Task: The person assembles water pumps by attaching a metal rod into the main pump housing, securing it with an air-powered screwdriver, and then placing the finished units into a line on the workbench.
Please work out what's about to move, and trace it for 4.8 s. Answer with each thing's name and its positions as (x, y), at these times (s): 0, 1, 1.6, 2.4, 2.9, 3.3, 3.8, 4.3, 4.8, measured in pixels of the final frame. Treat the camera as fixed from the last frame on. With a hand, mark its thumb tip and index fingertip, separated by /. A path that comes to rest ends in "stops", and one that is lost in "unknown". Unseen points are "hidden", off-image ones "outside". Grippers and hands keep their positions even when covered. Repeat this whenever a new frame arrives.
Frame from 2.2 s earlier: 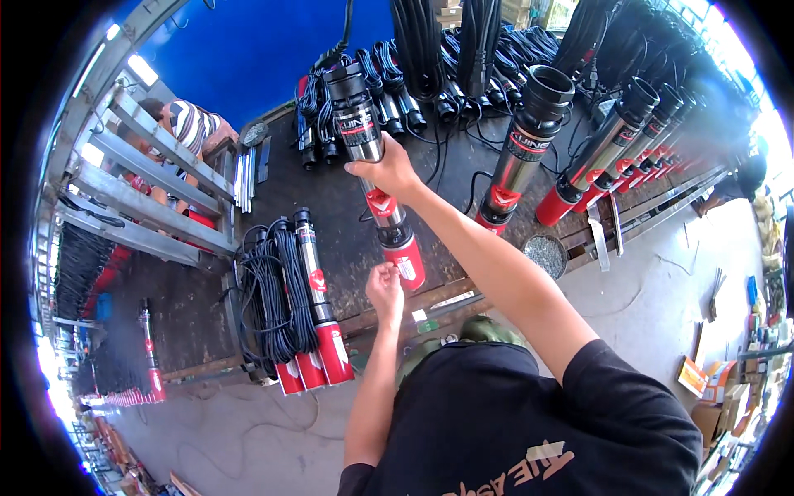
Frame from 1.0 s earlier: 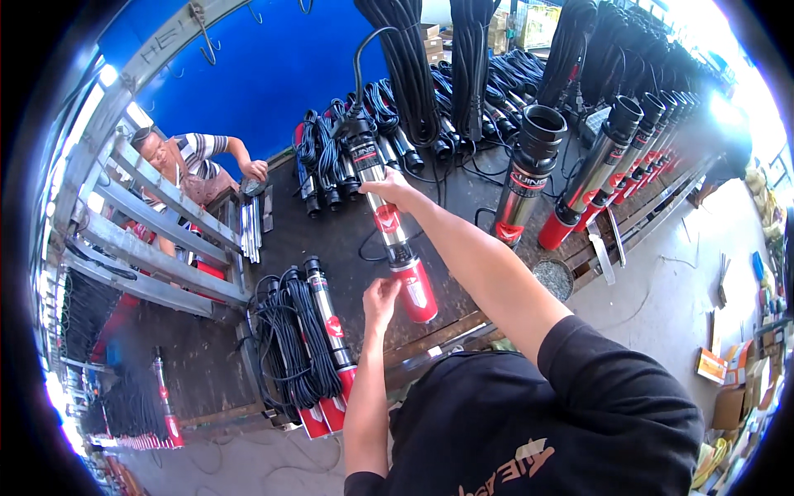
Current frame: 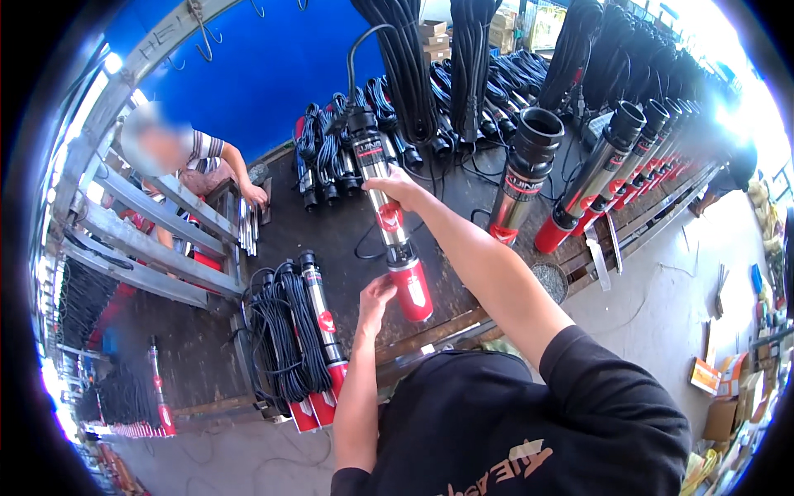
steel water pump with red base: (390, 217) (391, 277) (385, 368) (408, 373) (383, 370) (376, 391) (402, 390) (456, 390) (456, 391)
coiled black power cable: (407, 68) (407, 68) (314, 119) (353, 245) (388, 266) (402, 267) stops
left hand: (396, 289)/(393, 276) (391, 215)/(386, 207) (339, 480)/(334, 451) (398, 492)/(401, 475) (294, 470)/(309, 458) (244, 440)/(262, 441) outside/(427, 478) (554, 476)/(554, 461) (504, 430)/(502, 426)
right hand: (363, 188)/(373, 176) (411, 146)/(450, 116) (390, 150)/(379, 99) (331, 189)/(326, 187) (394, 272)/(395, 254) (414, 323)/(406, 316) (428, 303)/(407, 317) (495, 319)/(492, 329) (532, 264)/(535, 254)

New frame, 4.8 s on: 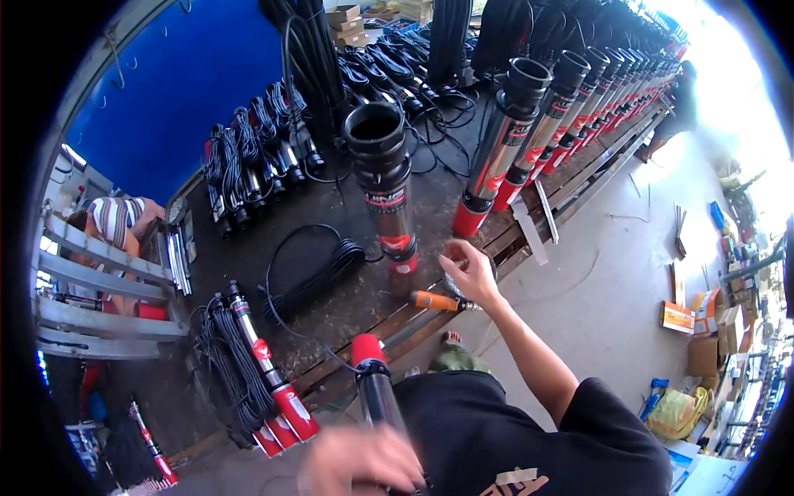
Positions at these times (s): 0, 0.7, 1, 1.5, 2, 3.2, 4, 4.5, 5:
steel water pump with red base: (381, 407) (383, 410) (383, 410) (383, 410) (396, 426) (411, 422) (306, 324) (334, 305) (337, 301)
thin metal mesh strip: (530, 232) (534, 229) (531, 225) (529, 219) (386, 297) (384, 370) (370, 336) (364, 321) (358, 331)
left hand: (395, 469)/(400, 460) (343, 269)/(329, 252) (299, 319)/(300, 315) (304, 354)/(307, 352) (357, 340)/(358, 312) (383, 396)/(364, 368) (345, 344)/(325, 333) (344, 318)/(353, 324) (344, 325)/(351, 336)
right hand: (449, 257)/(452, 244) (534, 256)/(550, 252) (534, 243)/(548, 239) (538, 240)/(542, 238) (367, 331)/(369, 328) (423, 377)/(392, 364) (358, 350)/(329, 326) (363, 322)/(357, 320) (353, 336)/(362, 325)

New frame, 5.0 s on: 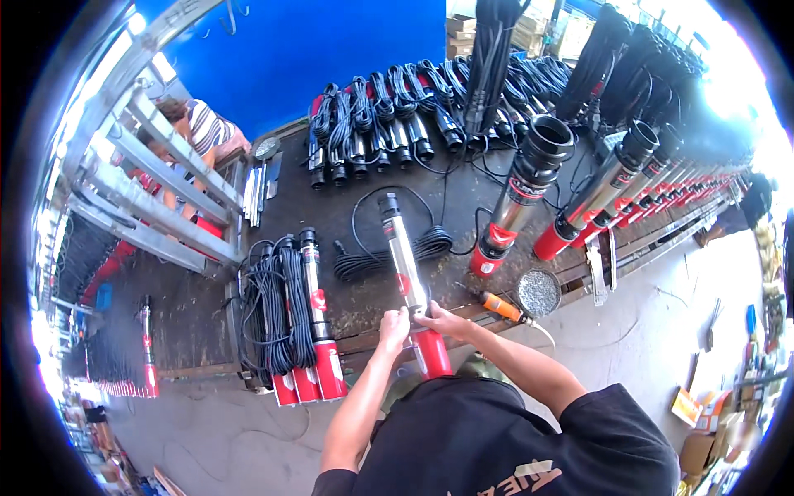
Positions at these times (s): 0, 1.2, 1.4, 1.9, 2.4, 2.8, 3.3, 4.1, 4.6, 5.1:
steel water pump with red base: (409, 280) (406, 279) (408, 279) (412, 279) (426, 278) (423, 280) (413, 283) (410, 283) (408, 286) (413, 282)
thin metal mesh strip: (417, 315) (418, 311) (418, 313) (421, 309) (433, 305) (430, 305) (420, 311) (418, 310) (414, 312) (423, 310)
orange air-powered screwdriver: (500, 306) (500, 306) (500, 306) (500, 306) (500, 306) (500, 306) (500, 306) (506, 313) (486, 295) (480, 295)
left hand: (404, 306)/(405, 319) (434, 325)/(405, 313) (436, 328)/(413, 311) (433, 316)/(428, 310) (447, 307)/(419, 302) (443, 309)/(418, 303) (430, 315)/(419, 299) (429, 316)/(421, 300) (423, 318)/(416, 300) (431, 316)/(422, 300)
right hand: (413, 317)/(420, 312) (419, 313)/(430, 306) (424, 311)/(427, 310) (432, 306)/(432, 307) (542, 303)/(546, 300) (546, 294)/(549, 292) (458, 304)/(457, 302) (493, 292)/(478, 301) (460, 286)/(478, 268) (458, 289)/(461, 275)

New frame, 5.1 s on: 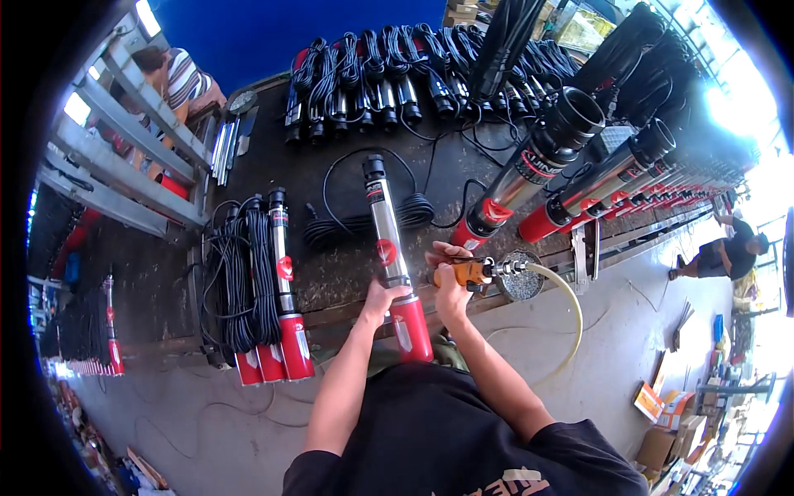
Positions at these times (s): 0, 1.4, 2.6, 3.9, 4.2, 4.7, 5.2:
right hand: (443, 264)/(448, 250) (438, 259)/(445, 252) (441, 258)/(448, 251) (458, 255)/(463, 254) (458, 255)/(463, 254) (454, 255)/(461, 253) (451, 255)/(458, 252)

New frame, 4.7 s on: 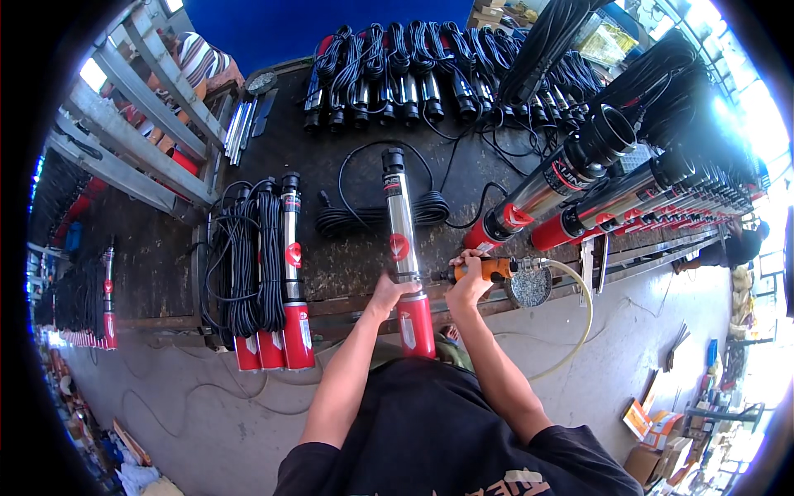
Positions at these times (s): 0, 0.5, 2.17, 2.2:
orange air-powered screwdriver: (490, 269) (486, 268) (471, 275) (472, 276)
right hand: (468, 257)/(475, 255) (464, 257)/(472, 255) (448, 268)/(455, 260) (448, 268)/(454, 261)

